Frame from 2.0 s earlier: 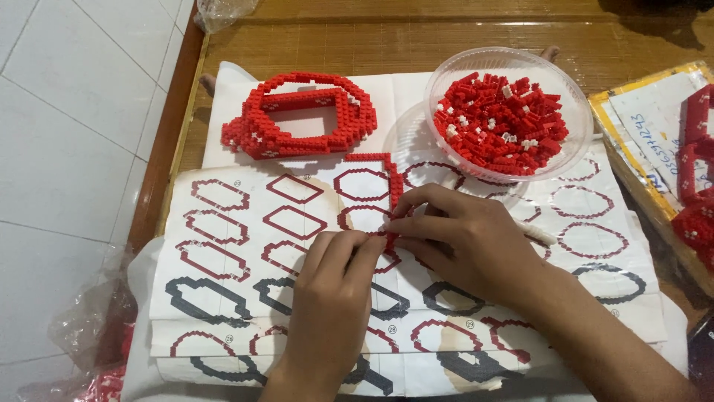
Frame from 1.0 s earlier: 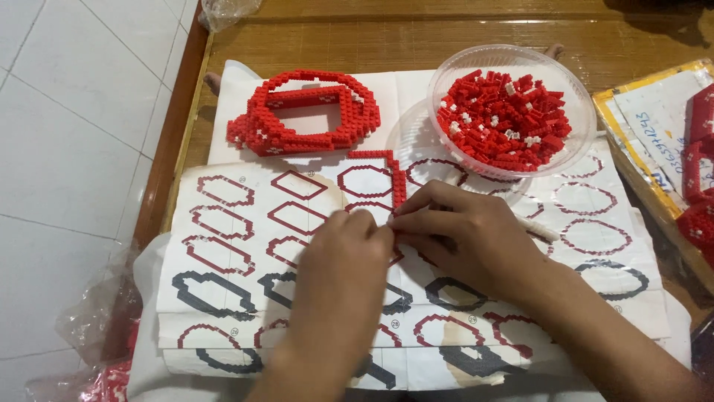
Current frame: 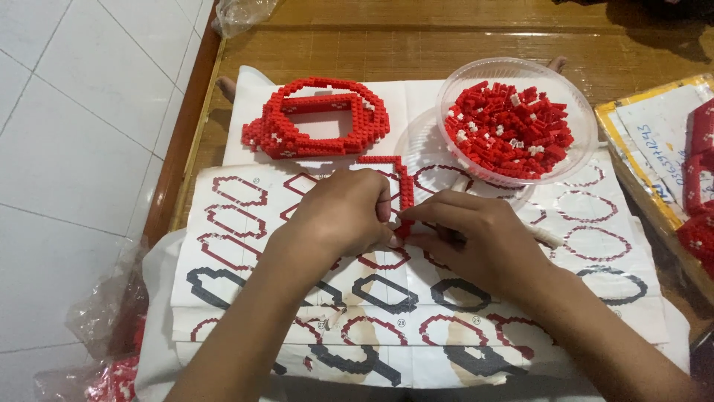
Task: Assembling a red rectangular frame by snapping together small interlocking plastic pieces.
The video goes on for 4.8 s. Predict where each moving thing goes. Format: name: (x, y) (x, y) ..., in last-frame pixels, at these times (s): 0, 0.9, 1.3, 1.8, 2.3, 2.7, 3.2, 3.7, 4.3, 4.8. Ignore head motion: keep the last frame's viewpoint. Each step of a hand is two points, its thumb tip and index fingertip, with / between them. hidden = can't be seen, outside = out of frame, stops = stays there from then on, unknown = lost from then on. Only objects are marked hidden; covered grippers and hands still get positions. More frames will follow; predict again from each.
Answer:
right hand: (411, 236)/(399, 221) (505, 162)/(488, 148) (499, 159)/(484, 149) (515, 141)/(510, 137) (485, 148)/(462, 128) (484, 146)/(466, 131) (465, 139)/(452, 140) (503, 102)/(490, 87) (498, 123)/(493, 99) (468, 104)/(471, 100)

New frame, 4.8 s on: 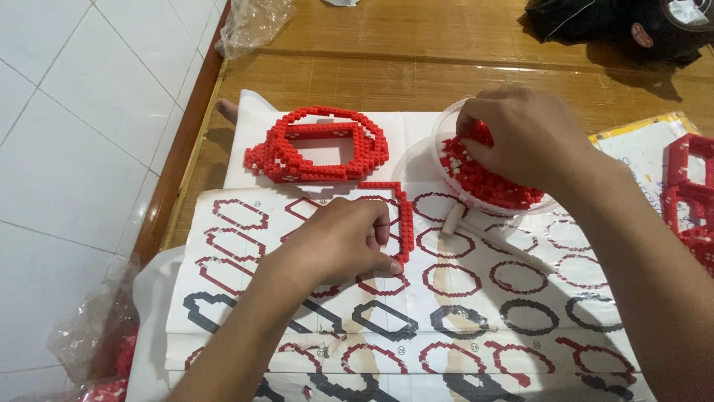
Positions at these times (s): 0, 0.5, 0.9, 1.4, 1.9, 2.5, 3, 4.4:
small red brick: hidden hidden (481, 119) (393, 233) (379, 269) (390, 265) (392, 265) (400, 266)
left hand: (395, 272)/(378, 250) (395, 274)/(377, 252) (395, 273)/(379, 254) (398, 249)/(398, 220) (373, 274)/(376, 263) (373, 272)/(383, 261) (376, 271)/(385, 259) (408, 300)/(409, 245)
right hand: (466, 135)/(468, 131) (467, 136)/(474, 134) (489, 126)/(486, 118) (400, 245)/(397, 230) (411, 270)/(395, 261) (400, 270)/(392, 262) (400, 271)/(392, 264) (413, 273)/(412, 260)

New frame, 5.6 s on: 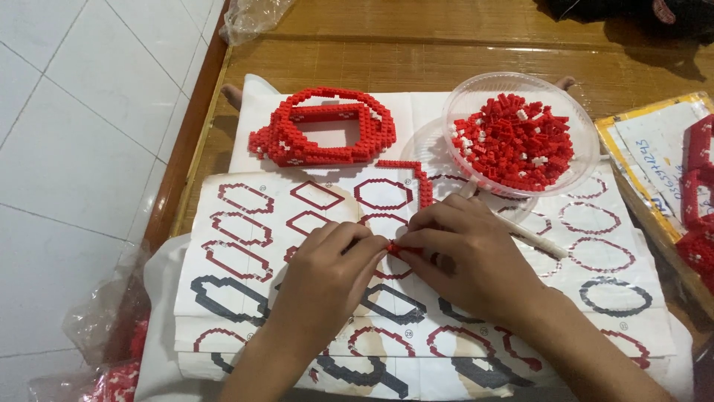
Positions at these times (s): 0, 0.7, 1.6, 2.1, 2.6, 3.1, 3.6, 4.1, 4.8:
partial red brick frame: (426, 198) (427, 198) (430, 205) stops
small red brick: (393, 247) (395, 246) (404, 249) (404, 250) (404, 251) (428, 260) (427, 260) (417, 250) (417, 250)
left hand: (377, 256)/(384, 244) (375, 255)/(385, 247) (359, 268)/(383, 246) (377, 261)/(388, 250) (385, 261)/(390, 251) (417, 273)/(412, 266) (416, 273)/(413, 266) (399, 240)/(407, 230) (392, 226)/(384, 197)
right hand: (397, 254)/(398, 245) (398, 254)/(400, 247) (510, 260)/(502, 254) (571, 191)/(568, 181) (535, 158)/(521, 141) (522, 149)/(505, 135) (484, 136)/(475, 134) (454, 208)/(449, 197) (400, 225)/(391, 214)

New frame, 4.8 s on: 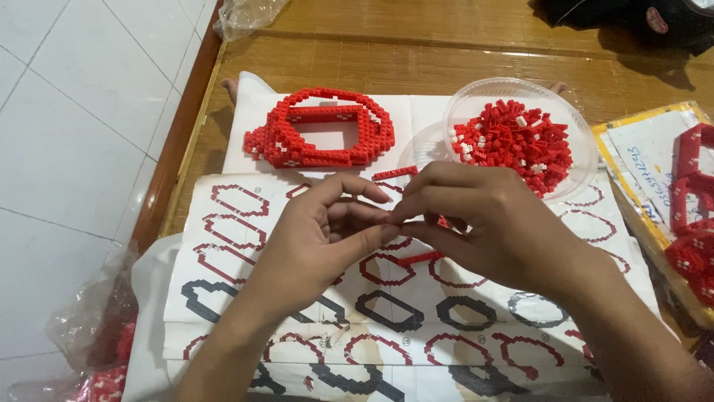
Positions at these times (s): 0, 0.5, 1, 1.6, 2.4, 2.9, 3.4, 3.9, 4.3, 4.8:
partial red brick frame: (440, 219) (428, 206) (380, 212) (382, 211) (382, 213) (387, 213) (373, 239) (429, 318) (425, 318) (421, 319)
small red brick: (396, 226) (399, 251) (401, 273) (401, 266) (405, 265) (409, 264) (401, 263) (393, 261) (387, 260) (380, 258)
left hand: (395, 233)/(386, 203) (374, 258)/(378, 254) (396, 282)/(402, 270) (364, 281)/(394, 266) (401, 268)/(403, 269) (396, 263)/(397, 274) (370, 274)/(371, 261) (380, 278)/(385, 264) (385, 271)/(384, 267) (374, 283)/(374, 248)
right hand: (402, 232)/(393, 222) (421, 268)/(408, 268) (433, 263)/(409, 274) (417, 275)/(411, 262) (417, 275)/(414, 263) (417, 275)/(415, 266) (419, 268)/(412, 260) (396, 289)/(382, 262) (394, 277)/(390, 268) (399, 267)/(392, 256)

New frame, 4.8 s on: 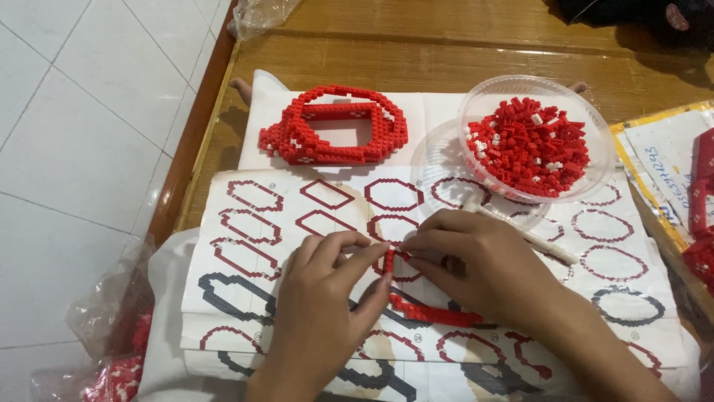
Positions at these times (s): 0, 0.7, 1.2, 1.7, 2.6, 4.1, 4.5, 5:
partial red brick frame: (432, 314) (432, 311) (432, 311) (433, 311) (437, 318) (383, 331) (419, 311) (372, 252)
left hand: (385, 278)/(385, 243) (396, 285)/(393, 259) (394, 287)/(394, 265) (395, 287)/(393, 265) (392, 290)/(386, 258) (360, 275)/(381, 245) (362, 272)/(345, 289) (415, 309)/(409, 307)
right hand: (410, 263)/(403, 251) (407, 261)/(400, 253) (408, 262)/(399, 252) (409, 263)/(401, 253) (436, 269)/(400, 256) (565, 228)/(543, 226) (483, 302)/(481, 258) (436, 294)/(422, 262)

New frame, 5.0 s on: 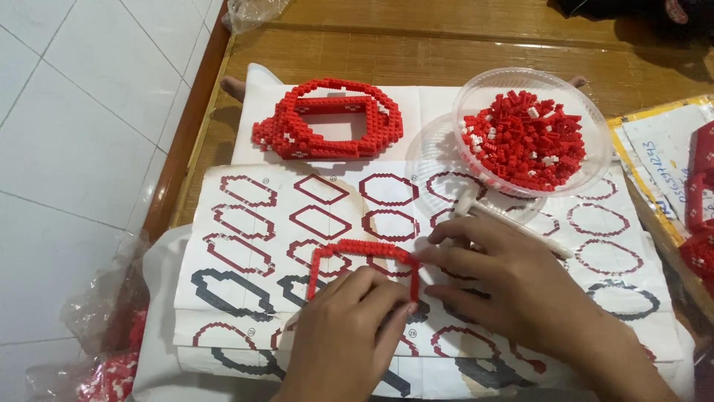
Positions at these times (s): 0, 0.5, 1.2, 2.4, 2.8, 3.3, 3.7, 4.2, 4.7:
partial red brick frame: (366, 248) (401, 223) (445, 228) (448, 250) (445, 210) (438, 217) stops
small red brick: hidden hidden hidden hidden (381, 267) (393, 272) stops
left hand: (409, 304)/(404, 303) (362, 284)/(359, 272) (429, 292)/(432, 284) (410, 243)/(411, 208) (389, 276)/(385, 257) (382, 277)/(390, 265) (390, 279)/(393, 274) (387, 277)/(394, 261) (389, 276)/(395, 261)
right hand: (430, 290)/(417, 258) (434, 280)/(433, 271) (568, 152)/(571, 134) (421, 232)/(402, 238) (412, 279)/(403, 267) (407, 284)/(400, 270) (404, 280)/(403, 270) (403, 280)/(403, 274) (405, 281)/(402, 276)

